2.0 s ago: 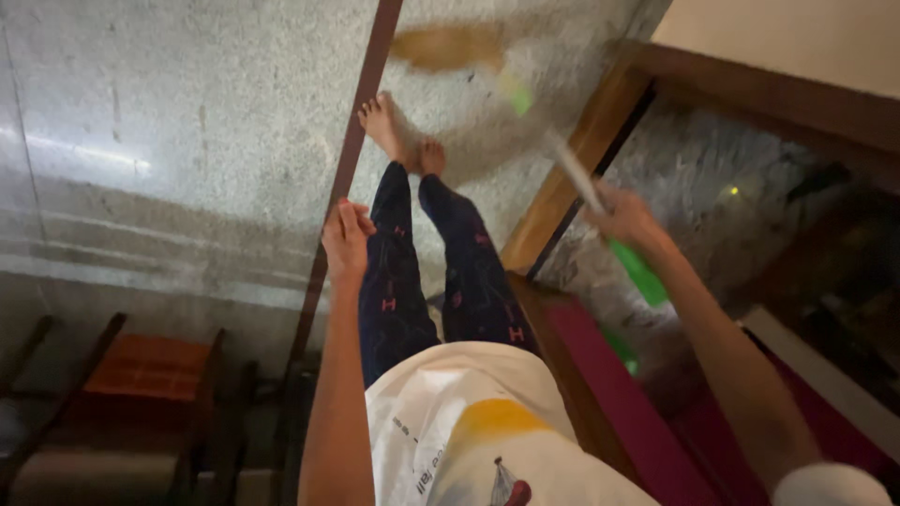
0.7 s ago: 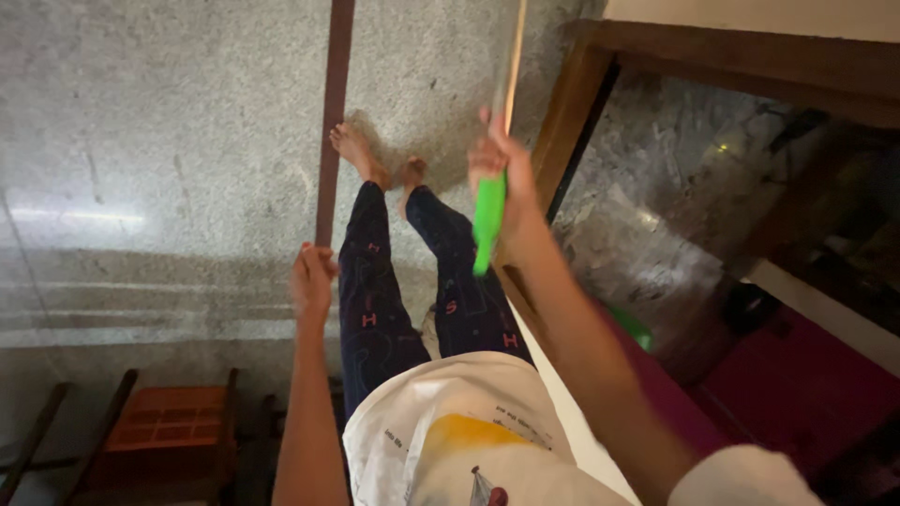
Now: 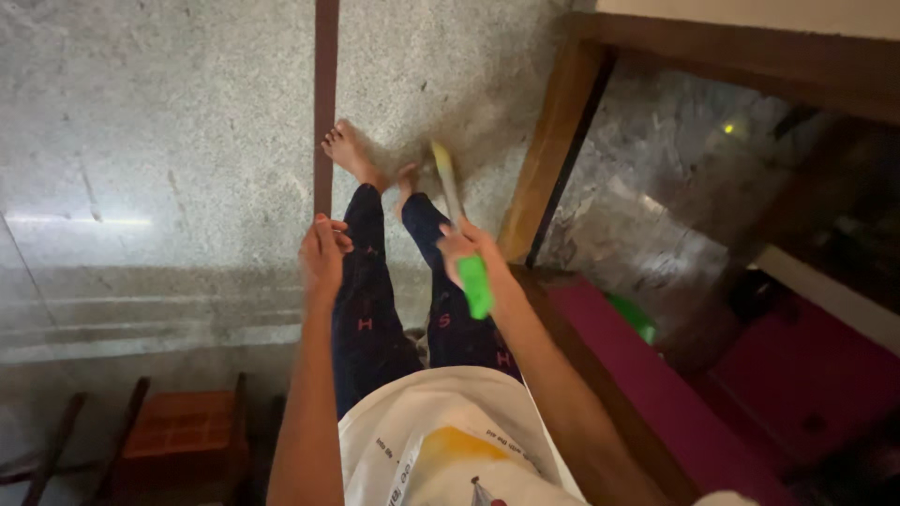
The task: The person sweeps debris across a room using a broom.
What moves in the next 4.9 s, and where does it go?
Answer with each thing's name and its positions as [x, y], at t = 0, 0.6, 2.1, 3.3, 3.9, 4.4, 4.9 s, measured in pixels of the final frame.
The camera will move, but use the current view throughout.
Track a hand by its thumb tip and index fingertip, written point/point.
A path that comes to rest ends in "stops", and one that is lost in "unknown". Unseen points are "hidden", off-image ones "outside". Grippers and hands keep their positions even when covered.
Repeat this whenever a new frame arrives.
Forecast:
grass broom with green and silver handle: [450, 186] [492, 69] outside [552, 82] outside outside [512, 70]
left hand: [321, 218]/[344, 229] [303, 228]/[324, 237] [472, 126]/[486, 142] [480, 131]/[492, 147] [491, 117]/[503, 131] [493, 137]/[504, 150] [488, 135]/[502, 148]
right hand: [469, 215]/[450, 224] [481, 149]/[473, 158] [694, 114]/[673, 139] [671, 219]/[656, 163] [707, 67]/[724, 17] [679, 146]/[693, 88] [594, 149]/[583, 118]

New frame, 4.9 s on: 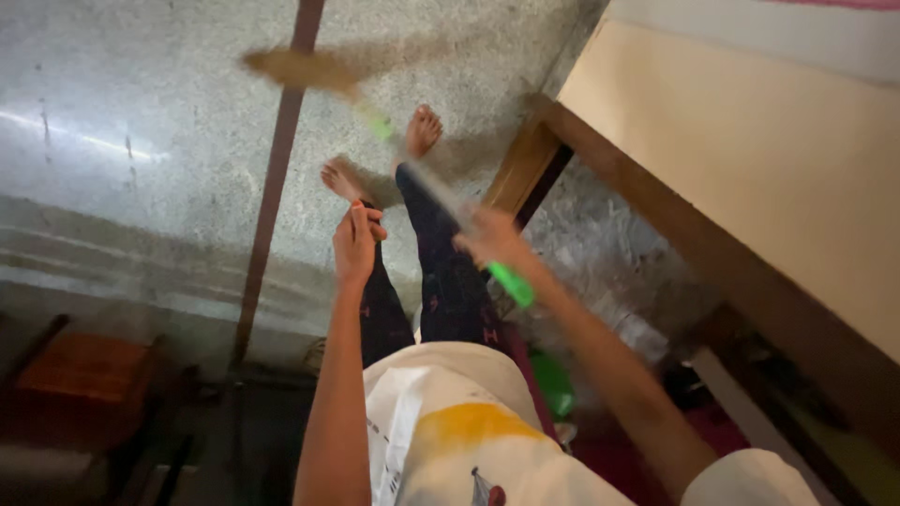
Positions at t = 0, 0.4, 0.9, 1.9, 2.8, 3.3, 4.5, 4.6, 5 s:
grass broom with green and silver handle: [402, 152] [596, 24] [475, 101] [246, 120] outside [52, 151] [12, 64] outside [115, 134]
left hand: [356, 206]/[377, 218] [313, 218]/[339, 226] [202, 165]/[241, 170] [202, 192]/[237, 195] [195, 185]/[234, 191] [165, 239]/[177, 233] [204, 208]/[211, 204] [204, 216]/[209, 212] [189, 245]/[200, 241]
right hand: [460, 241]/[464, 209] [587, 145]/[610, 111] [511, 246]/[538, 191] [357, 188]/[371, 181] [390, 196]/[399, 157] [204, 196]/[169, 150] [253, 225]/[254, 175] [202, 227]/[197, 181] [235, 173]/[261, 169]

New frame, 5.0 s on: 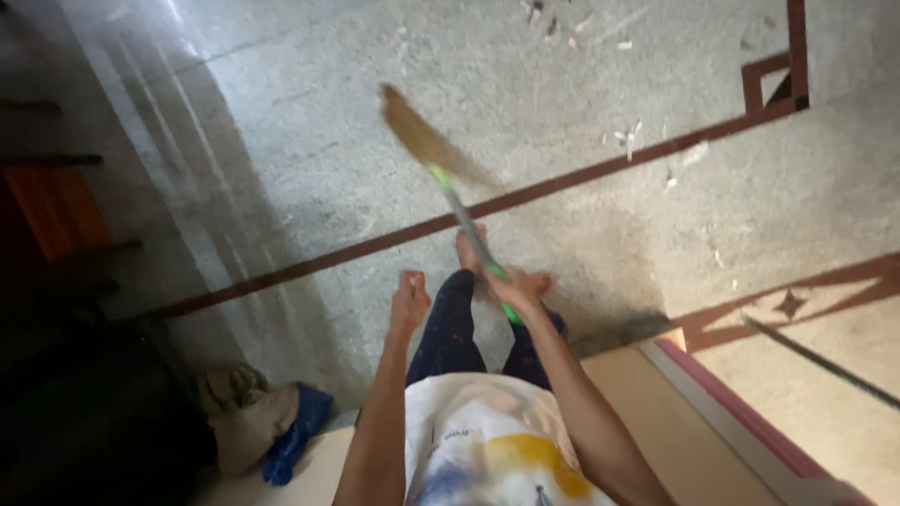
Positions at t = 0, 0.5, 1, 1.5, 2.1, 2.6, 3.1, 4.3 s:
grass broom with green and silver handle: [453, 201] [620, 312] [610, 235] [416, 156] [594, 288] [588, 236] [424, 142] [688, 285]
left hand: [422, 276]/[421, 276] [473, 262]/[471, 255] [452, 278]/[450, 280] [446, 276]/[451, 281] [450, 282]/[454, 286] [454, 277]/[457, 281] [442, 275]/[446, 278] [536, 272]/[533, 276]
right hand: [488, 272]/[492, 279] [616, 373]/[613, 378] [582, 354]/[580, 362] [448, 228]/[453, 232] [574, 331]/[564, 345] [537, 317]/[536, 326] [458, 223]/[465, 222] [667, 391]/[661, 388]

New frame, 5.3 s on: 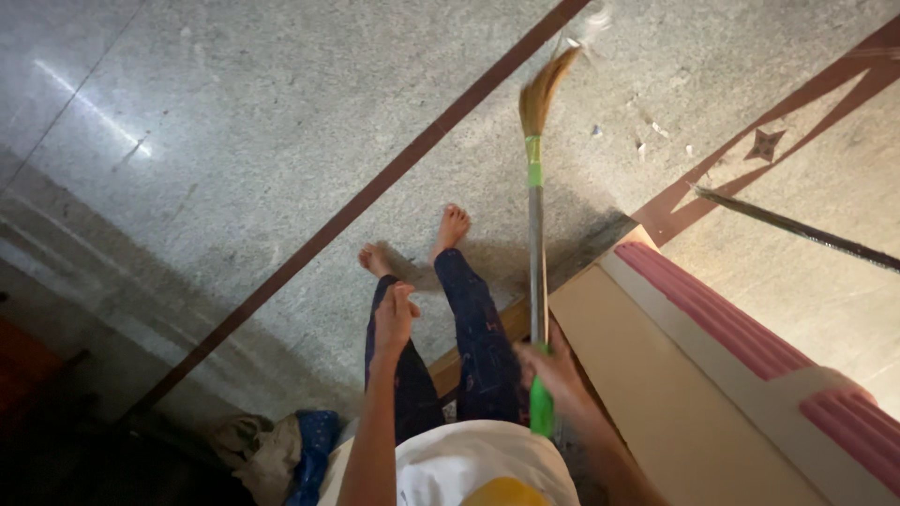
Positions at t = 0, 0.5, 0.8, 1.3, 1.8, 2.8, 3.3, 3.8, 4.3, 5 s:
grass broom with green and silver handle: [536, 211] [376, 245] [416, 196] [96, 44] [278, 70] [314, 155] [226, 91] [409, 128] [276, 189] [281, 109]
left hand: [399, 288]/[410, 291] [381, 295]/[388, 290] [362, 289]/[375, 293] [299, 242]/[305, 238] [261, 240]/[284, 247] [259, 221]/[281, 230] [259, 234]/[280, 241] [268, 221]/[289, 232] [255, 230]/[270, 239] [249, 172]/[264, 178]
right hand: [518, 348]/[535, 324] [430, 339]/[431, 336] [399, 306]/[413, 310] [163, 204]/[196, 179] [290, 188]/[313, 189] [327, 321]/[359, 294] [268, 192]/[290, 188] [369, 274]/[385, 276] [313, 300]/[328, 296] [309, 275]/[331, 260]

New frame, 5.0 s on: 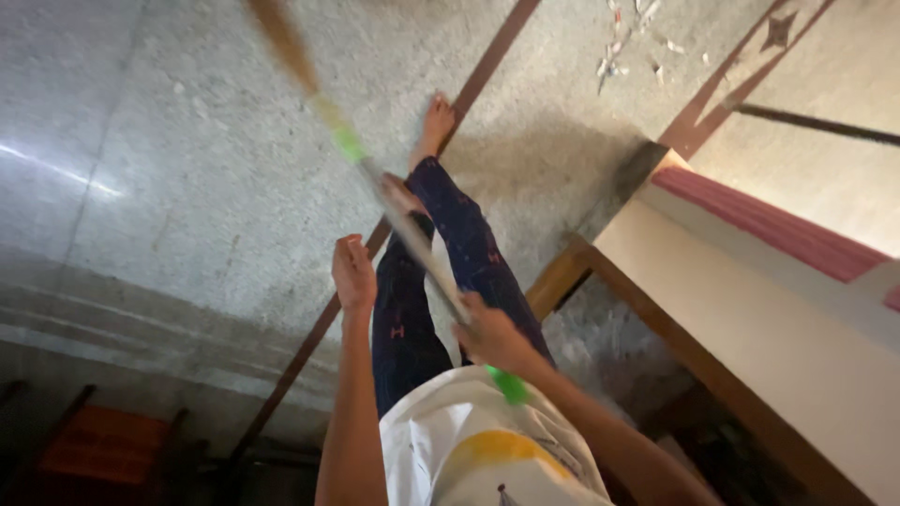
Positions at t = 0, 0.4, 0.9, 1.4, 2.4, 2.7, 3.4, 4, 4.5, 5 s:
grass broom with green and silver handle: [373, 176] [283, 117] [365, 13] outside outside [417, 37] [617, 96] [429, 109] [582, 108] [418, 166]
left hand: [354, 241]/[361, 238] [328, 236]/[338, 235] [344, 202]/[357, 205] [369, 204]/[379, 212] [397, 185]/[392, 183] [362, 153]/[373, 168] [345, 150]/[355, 165] [369, 124]/[378, 141] [364, 139]/[371, 158] [367, 146]/[375, 165]
right hand: [455, 324]/[464, 303] [348, 191]/[364, 184] [393, 139]/[405, 142] [364, 144]/[380, 127] [402, 157]/[416, 141] [432, 155]/[437, 157] [583, 157]/[592, 159] [443, 239]/[452, 222] [543, 204]/[551, 200] [437, 272]/[449, 266]

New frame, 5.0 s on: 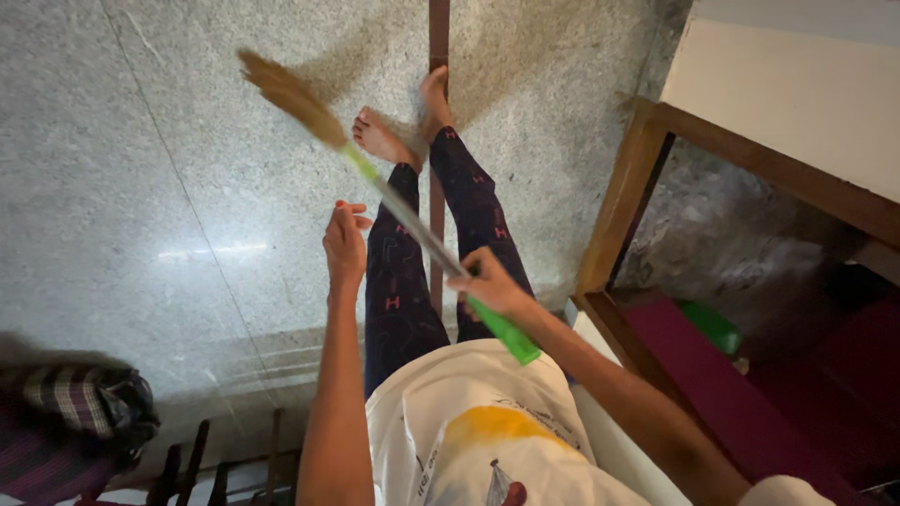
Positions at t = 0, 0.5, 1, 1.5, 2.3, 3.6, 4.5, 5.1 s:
grass broom with green and silver handle: [392, 198] [535, 58] [382, 230] [544, 45] [339, 175] [273, 114] [137, 94] outside
left hand: [343, 209]/[362, 211] [337, 221]/[355, 224] [329, 221]/[350, 221] [328, 232]/[348, 233] [312, 219]/[333, 216] [280, 244]/[306, 241] [232, 156]/[262, 156] [103, 123]/[155, 129]
right hand: [454, 282]/[467, 265] [522, 202]/[550, 160] [464, 269]/[457, 242] [567, 164]/[586, 130] [436, 229]/[428, 206] [390, 191]/[384, 164] [331, 189]/[296, 143] outside

